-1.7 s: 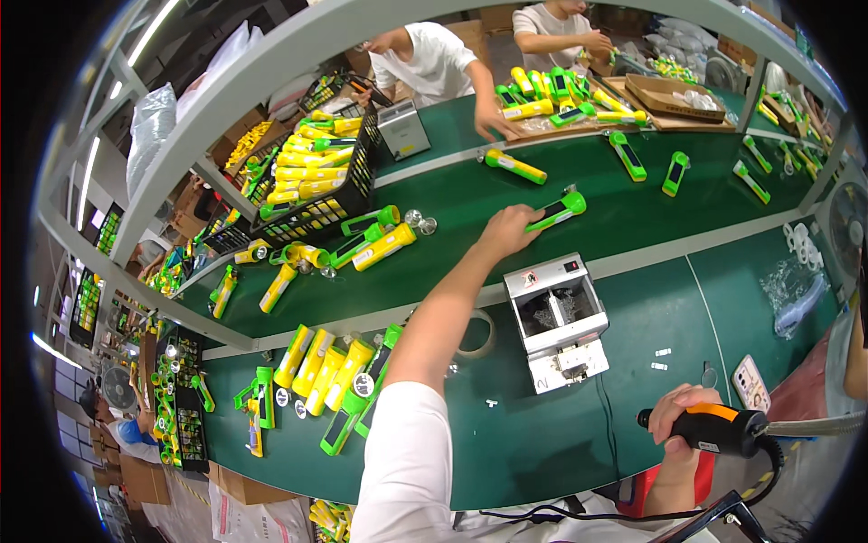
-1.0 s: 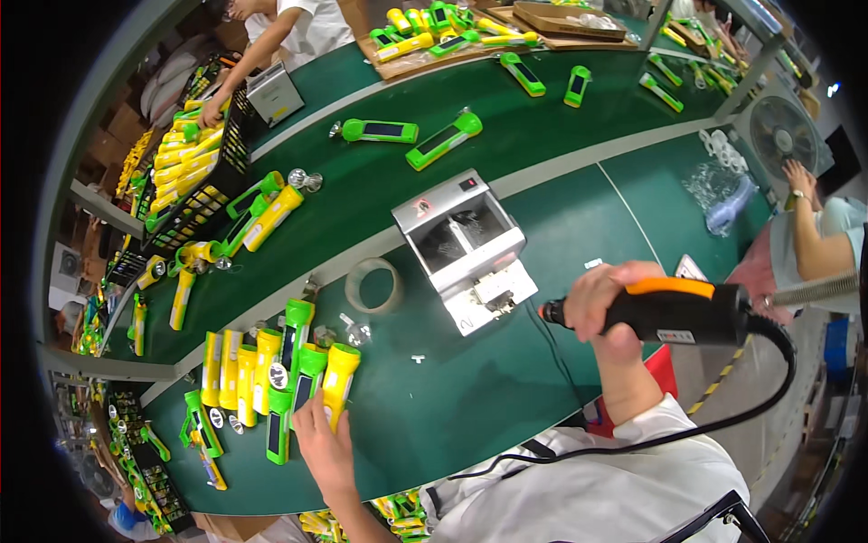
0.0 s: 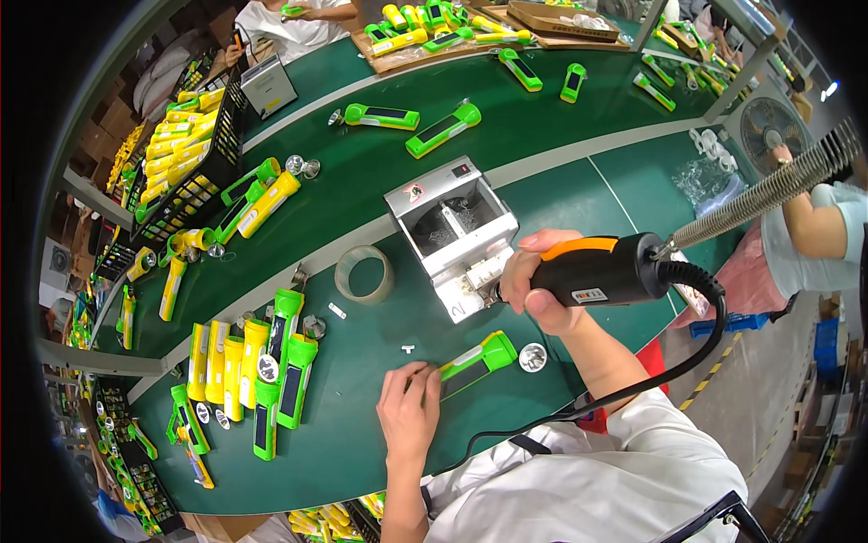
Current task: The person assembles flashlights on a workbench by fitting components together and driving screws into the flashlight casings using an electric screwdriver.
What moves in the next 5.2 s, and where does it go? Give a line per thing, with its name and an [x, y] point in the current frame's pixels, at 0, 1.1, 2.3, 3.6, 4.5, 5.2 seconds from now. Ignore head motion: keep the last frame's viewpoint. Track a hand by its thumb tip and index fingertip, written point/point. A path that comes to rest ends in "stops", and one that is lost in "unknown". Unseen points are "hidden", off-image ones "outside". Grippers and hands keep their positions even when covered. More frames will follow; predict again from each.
black and orange electric screwdriver: [590, 271] [504, 335] [485, 364] [656, 269] [661, 248] [581, 240]
green and yellow flashlight: [468, 367] [466, 370] [453, 375] [329, 405] stops
green and yellow flashlight: [239, 212] [239, 212] [239, 212] [245, 197] [468, 404] [483, 364]
left hand: [437, 378]/[428, 363] [465, 386]/[418, 337] [467, 385]/[412, 336] [276, 229]/[267, 203] [433, 420]/[435, 397] [451, 401]/[434, 363]
right hand: [511, 295]/[517, 236] [440, 375]/[435, 319] [441, 390]/[435, 368] [618, 308]/[618, 222] [598, 290]/[592, 203] [500, 278]/[498, 226]

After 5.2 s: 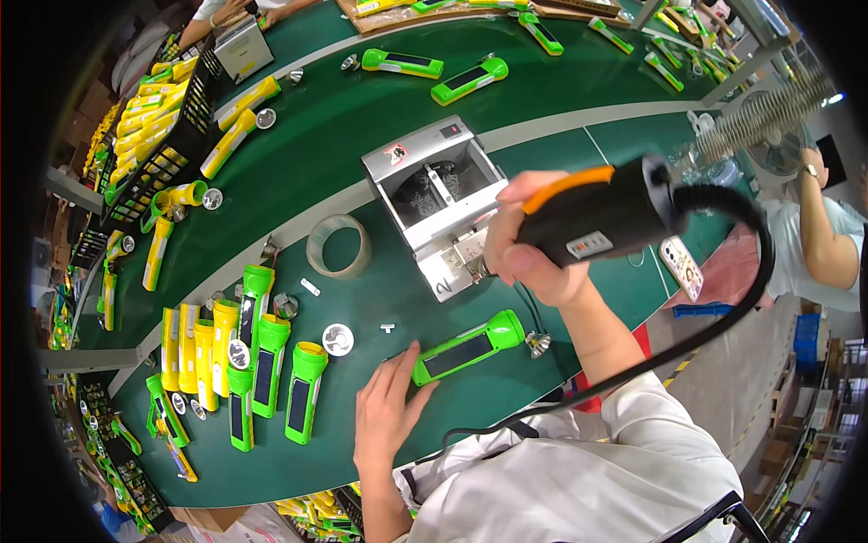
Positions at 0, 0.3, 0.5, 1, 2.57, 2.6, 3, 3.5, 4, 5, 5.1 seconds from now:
black and orange electric screwdriver: [590, 217] [582, 195] [577, 206] [516, 320] [629, 258] [627, 258] [573, 214] [589, 244] [524, 346] [508, 373] [507, 370]
green and yellow flashlight: [468, 349] [469, 346] [476, 336] [433, 350] [481, 330] [483, 329] [481, 331] [477, 337] [434, 353] [459, 344] [461, 344]
left hand: [433, 385]/[413, 345] [438, 381]/[415, 337] [451, 371]/[428, 325] [455, 364]/[410, 308] [452, 365]/[416, 312] [452, 365]/[415, 313] [452, 368]/[423, 321] [452, 359]/[433, 315] stops
right hand: [494, 257]/[492, 196] [492, 240]/[497, 210] [496, 255]/[493, 212] [443, 365]/[429, 300] [580, 298]/[577, 202] [573, 297]/[572, 202] [474, 254]/[479, 210] [498, 292]/[494, 220] [451, 386]/[449, 324] [443, 390]/[442, 370] [443, 388]/[442, 370]

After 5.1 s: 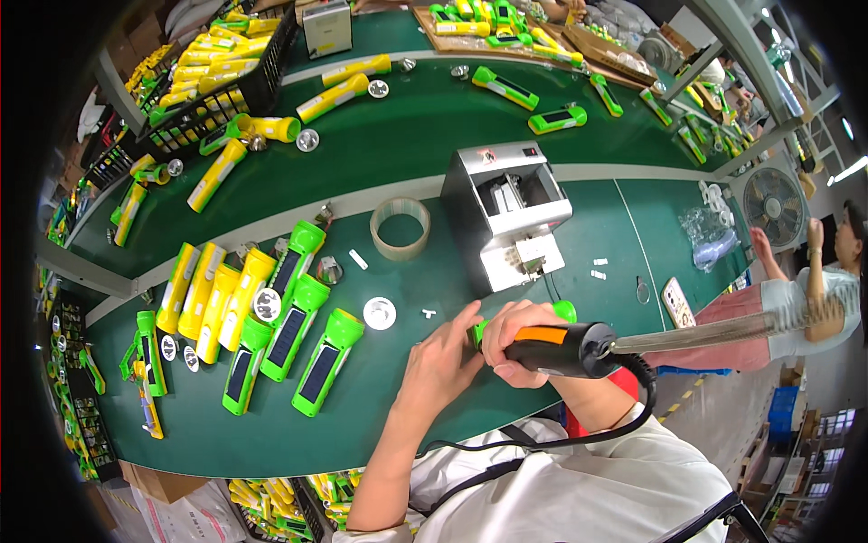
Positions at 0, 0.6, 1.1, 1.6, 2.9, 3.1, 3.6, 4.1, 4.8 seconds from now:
black and orange electric screwdriver: [556, 349] [591, 357] [668, 254] [639, 239] [634, 224] [625, 201] [621, 263] [594, 279] [579, 305]
green and yellow flashlight: [518, 323] [495, 334] stops
left hand: [479, 352]/[474, 302] [478, 355]/[479, 301] [476, 362]/[474, 324] [487, 348]/[485, 324] [487, 349]/[484, 325] [487, 347]/[483, 324] [492, 343]/[486, 323] stops
right hand: [490, 365]/[502, 341] [526, 377]/[538, 327] [630, 271]/[634, 212] [573, 263]/[585, 203] [565, 244]/[571, 191] [554, 226]/[555, 183] [544, 294]/[543, 242] [521, 307]/[529, 262] [514, 320]/[527, 312]

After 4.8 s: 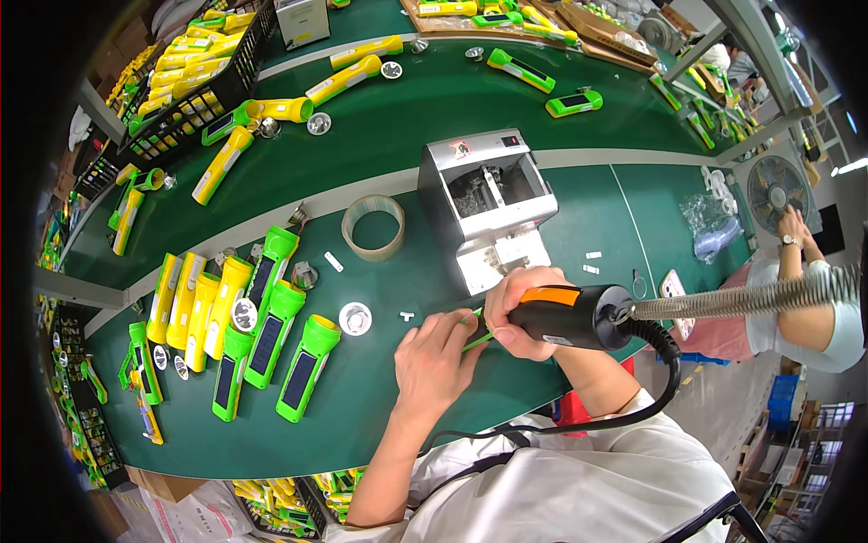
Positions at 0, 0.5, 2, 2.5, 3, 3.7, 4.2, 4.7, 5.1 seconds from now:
black and orange electric screwdriver: [564, 315] [670, 275] [647, 244] [655, 305] [656, 302] [628, 206] [631, 236] [623, 250] [579, 196]
right hand: [492, 331]/[508, 321] [618, 295]/[630, 222] [556, 261]/[573, 210] [588, 316]/[608, 263] [579, 311]/[609, 258] [537, 226]/[546, 195] [552, 250]/[564, 238] [540, 260]/[550, 221] [506, 239]/[511, 202]

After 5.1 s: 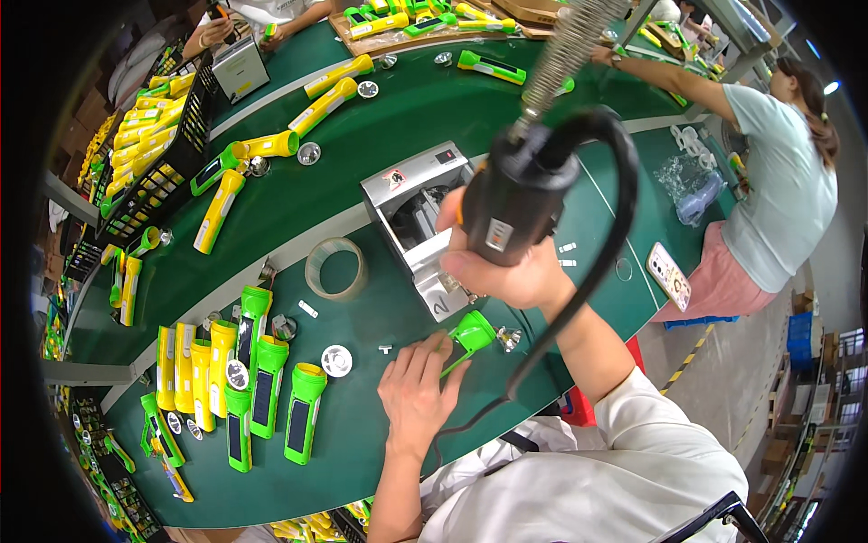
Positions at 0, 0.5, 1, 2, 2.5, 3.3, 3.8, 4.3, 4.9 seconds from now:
black and orange electric screwdriver: [513, 204] [575, 253] [557, 312] [542, 335] [501, 399] [496, 396] [510, 426] [541, 441] [612, 225]
green and yellow flashlight: [458, 345] [455, 348] [453, 347] [444, 362] [459, 230] [476, 98] stops
green and yellow flashlight: [323, 107] [323, 107] [323, 107] [323, 107] [323, 107] [323, 107] [338, 88] [302, 369] [416, 367]
left hand: [459, 363]/[445, 349] [459, 364]/[453, 348] [458, 365]/[454, 346] [461, 359]/[446, 333] [443, 374]/[428, 344] [434, 130]/[429, 109] [332, 111]/[331, 83] [305, 403]/[284, 349] [404, 397]/[388, 367]
right hand: [443, 268]/[441, 229] [485, 306]/[486, 254] [479, 365]/[478, 312] [475, 369]/[480, 337] [473, 440]/[457, 385] [504, 424]/[477, 372] [515, 443]/[496, 393] [546, 459]/[542, 414] [562, 284]/[559, 223]

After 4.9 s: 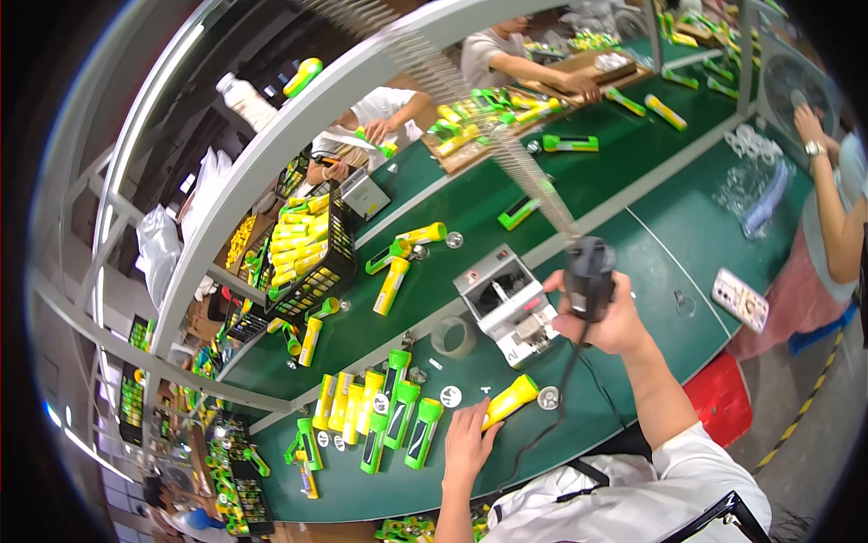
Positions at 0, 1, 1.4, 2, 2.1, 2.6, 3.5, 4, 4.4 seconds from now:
black and orange electric screwdriver: [587, 280] [615, 291] [613, 303] [620, 300] [617, 297] [616, 302] [638, 308] [633, 306] [613, 301]
green and yellow flashlight: [423, 432] [423, 432] [423, 432] [441, 431] [440, 429] [435, 437] stops
green and yellow flashlight: [507, 402] [489, 403] stops
green and yellow flashlight: [391, 285] [392, 344] [415, 407] [425, 409] stops
green and yellow flashlight: [387, 257] [387, 257] [387, 257] [387, 257] [387, 257] [398, 253] [374, 284] [384, 429] [377, 435]
green and yellow flashlight: [423, 235] [423, 235] [423, 235] [423, 235] [423, 235] [427, 231] [401, 264] [394, 385] [398, 391]
left hand: [500, 426]/[488, 402] [397, 366]/[376, 335] [417, 430]/[398, 405] [443, 443]/[427, 414] [446, 443]/[429, 413] [401, 268]/[412, 232] [381, 289]/[379, 268] [395, 428]/[375, 407] [389, 432]/[370, 420]
right hand: [551, 327]/[547, 289] [584, 326]/[587, 279] [575, 337]/[576, 295] [583, 336]/[584, 294] [581, 335]/[582, 293] [582, 334]/[588, 292] [602, 346]/[608, 298] [600, 351]/[600, 295] [574, 346]/[570, 291]

